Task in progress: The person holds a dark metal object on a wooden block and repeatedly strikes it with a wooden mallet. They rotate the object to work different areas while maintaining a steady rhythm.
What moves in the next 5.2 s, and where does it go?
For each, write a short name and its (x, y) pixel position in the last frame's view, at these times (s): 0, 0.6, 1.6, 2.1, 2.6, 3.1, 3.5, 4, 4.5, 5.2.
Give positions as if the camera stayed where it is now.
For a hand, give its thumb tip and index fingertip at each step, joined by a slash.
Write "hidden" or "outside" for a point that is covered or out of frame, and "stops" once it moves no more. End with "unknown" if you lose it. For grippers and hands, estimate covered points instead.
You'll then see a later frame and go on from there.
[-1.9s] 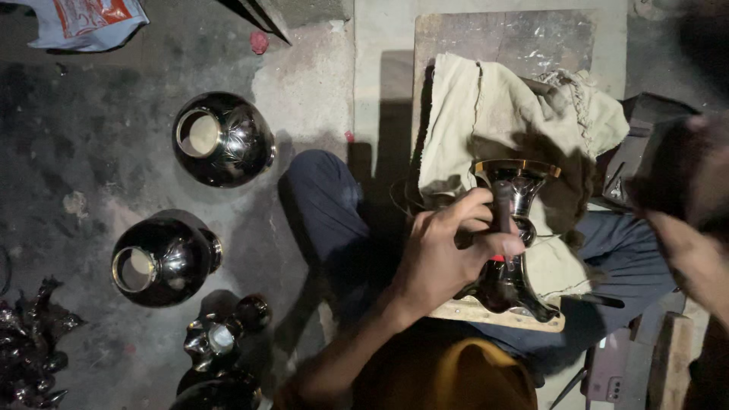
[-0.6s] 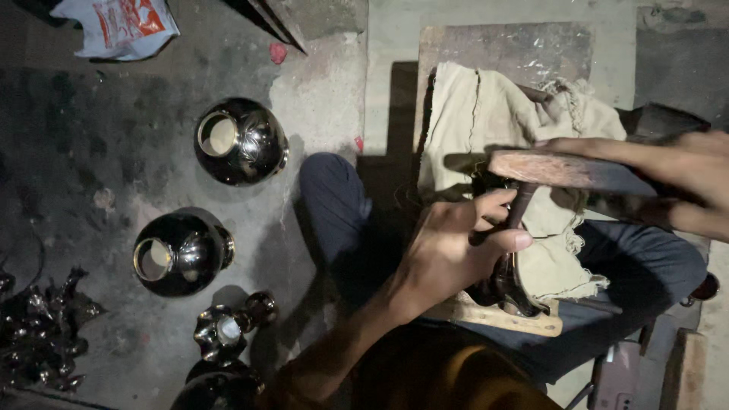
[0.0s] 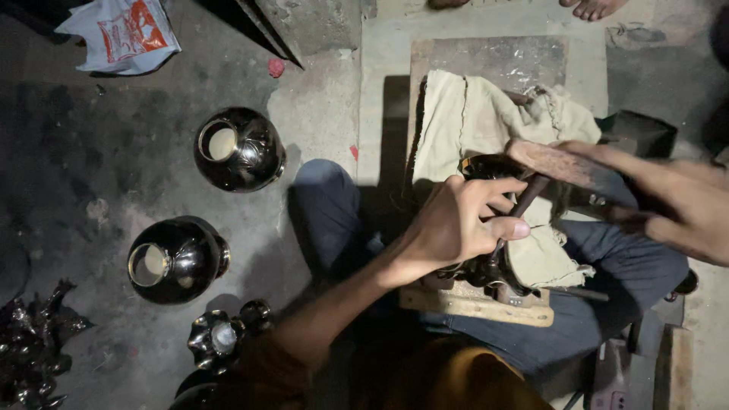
flat wooden mallet: (581, 174) (709, 139) (587, 170) (577, 175) (538, 133) (450, 83) (497, 147) (586, 115) (647, 153) (575, 194)
dark metal chisel: (522, 205) (536, 222) (508, 210) (508, 209) (482, 202) (467, 212) (464, 214) (501, 209) (524, 219) (506, 224)
left hand: (520, 230)/(523, 184) (526, 245)/(543, 205) (512, 229)/(519, 199) (511, 231)/(515, 188) (495, 220)/(488, 191) (482, 226)/(466, 194) (481, 228)/(463, 197) (506, 237)/(513, 208) (517, 239)/(541, 216) (505, 239)/(518, 212)
right hand: (632, 220)/(568, 146) (636, 201)/(650, 215) (595, 203)/(574, 140) (589, 204)/(579, 155) (577, 162)/(546, 109) (516, 121)/(454, 77) (573, 141)/(501, 133) (579, 172)/(584, 112) (624, 198)/(632, 130) (663, 235)/(579, 164)

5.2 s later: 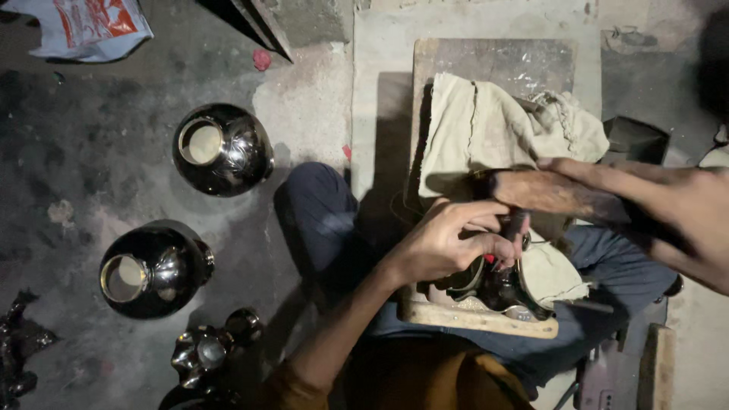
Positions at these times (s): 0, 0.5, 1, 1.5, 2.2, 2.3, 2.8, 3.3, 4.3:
flat wooden mallet: (572, 199) (523, 90) (484, 160) (509, 97) (620, 116) (600, 123) (583, 191) (607, 208) (579, 276)
dark metal chisel: (510, 233) (476, 216) (457, 222) (477, 216) (503, 217) (503, 218) (518, 223) (532, 233) (470, 200)
left hand: (510, 250)/(521, 220) (489, 236)/(486, 219) (474, 235)/(459, 214) (492, 236)/(487, 214) (511, 241)/(510, 215) (513, 240)/(510, 213) (520, 247)/(520, 204) (525, 254)/(539, 214) (476, 223)/(484, 208)
right hand: (657, 242)/(578, 170) (585, 145)/(531, 110) (534, 169)/(505, 153) (545, 137)/(502, 79) (596, 163)/(602, 97) (586, 176)/(595, 113) (595, 222)/(569, 152) (614, 244)/(604, 181) (587, 307)/(590, 247)

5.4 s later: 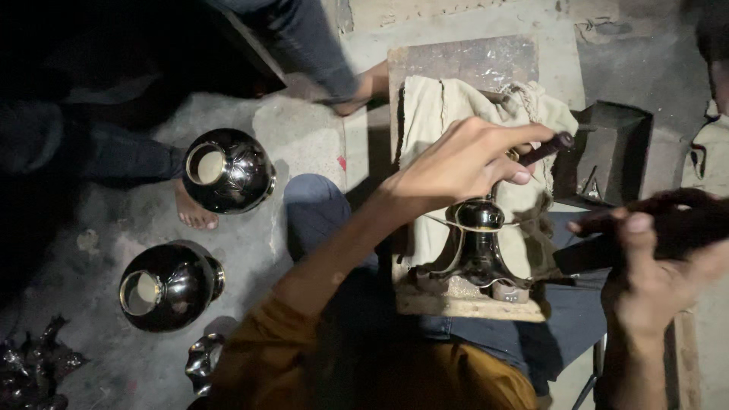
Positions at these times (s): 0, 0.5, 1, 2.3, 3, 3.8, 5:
flat wooden mallet: (644, 239) (668, 154) (628, 170) (556, 64) (523, 133) (648, 117) (550, 101)
dark metal chisel: (539, 153) (552, 162) (545, 173) (487, 151) (460, 157) (466, 159) (484, 150)
left hand: (522, 167)/(550, 132) (530, 175)/(559, 143) (503, 178)/(559, 152) (491, 166)/(498, 145) (480, 158)/(460, 142) (478, 170)/(475, 159) (491, 161)/(480, 139)
right hand: (642, 220)/(661, 217) (609, 177)/(659, 164) (608, 216)/(631, 161) (572, 105)/(539, 18) (603, 133)/(541, 94) (631, 158)/(667, 124) (600, 139)/(573, 71)

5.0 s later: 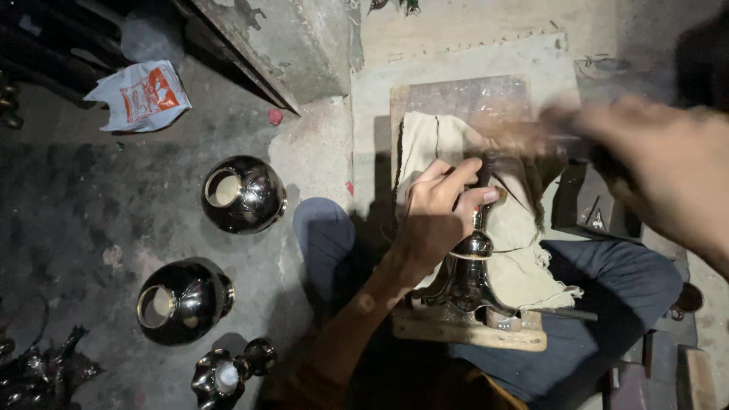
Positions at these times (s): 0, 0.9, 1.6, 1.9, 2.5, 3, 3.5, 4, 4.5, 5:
flat wooden mallet: (547, 134) (576, 107) (636, 88) (592, 116) (538, 159) (490, 357) (650, 213) (609, 100) (612, 56) (547, 140)
dark metal chisel: (482, 180) (487, 183) (494, 189) (501, 191) (494, 186) (464, 171) (481, 173) (480, 176) (482, 175) (489, 177)
black flared metal vase neck with brass rim: (473, 245) (474, 250) (475, 257) (475, 260) (472, 253) (472, 246) stops
left hand: (489, 190)/(478, 170) (490, 196)/(485, 176) (493, 196)/(491, 187) (488, 203)/(492, 189) (493, 193)/(492, 172) (482, 188)/(478, 169) (493, 192)/(489, 182) (491, 196)/(489, 189) (492, 197)/(489, 193) (501, 192)/(492, 159)
right hand: (597, 171)/(567, 107) (619, 158)/(601, 76) (607, 157)/(625, 75) (579, 153)/(582, 85) (580, 192)/(551, 132) (538, 354)/(518, 311) (599, 253)/(620, 207) (587, 145)/(606, 75) (605, 115)/(607, 43) (594, 152)/(574, 93)

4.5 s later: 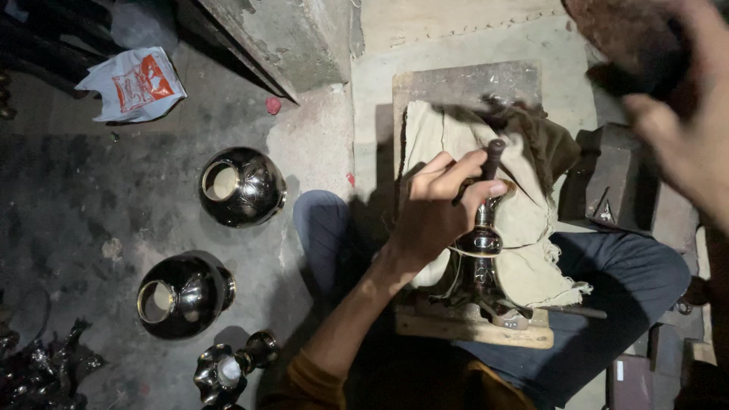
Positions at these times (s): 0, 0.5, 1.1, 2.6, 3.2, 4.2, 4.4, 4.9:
flat wooden mallet: (632, 40) (557, 130) (595, 155) (706, 180) (662, 105) (691, 174) (681, 243) (705, 212)
dark metal chisel: (489, 167) (496, 170) (534, 166) (545, 178) (516, 169) (519, 170) (540, 179) (547, 185)
left hand: (498, 190)/(495, 186) (508, 185)/(499, 150) (502, 193)/(536, 157) (511, 194)/(555, 172) (495, 195)/(513, 157) (517, 197)/(518, 191) (519, 190)/(546, 166) (525, 202)/(551, 171)
right hand: (620, 103)/(628, 26) (606, 142)/(587, 79) (616, 193)/(610, 131) (629, 203)/(693, 152) (622, 172)/(593, 101) (629, 197)/(677, 175) (630, 229)/(658, 232) (653, 202)/(670, 201)

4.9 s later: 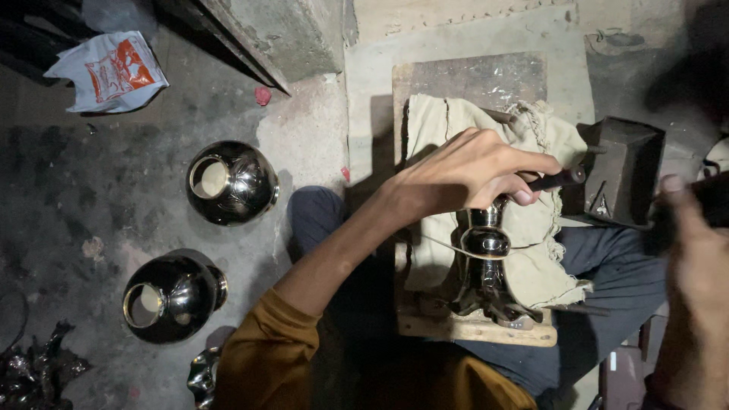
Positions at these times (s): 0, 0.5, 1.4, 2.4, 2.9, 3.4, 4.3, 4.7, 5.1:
flat wooden mallet: (700, 207) (694, 193) (548, 120) (474, 136) (478, 124) (571, 33) (524, 130) (581, 94) (590, 112)
dark metal chisel: (549, 181) (544, 184) (485, 177) (468, 187) (456, 195) (451, 200) (475, 179) (478, 178) (490, 181)
left hand: (526, 198)/(553, 167) (514, 189)/(550, 170) (482, 191)/(491, 194) (478, 194)/(482, 192) (472, 198)/(470, 193) (457, 193)/(466, 201) (474, 200)/(485, 198) (479, 183)/(477, 187) (497, 190)/(490, 192)
right hand: (650, 198)/(666, 196) (647, 200)/(659, 171) (582, 130)/(549, 44) (560, 143)/(473, 113) (551, 135)/(492, 90) (582, 95)/outside (611, 161)/(533, 108) (622, 144)/(597, 37) (601, 158)/(585, 59)

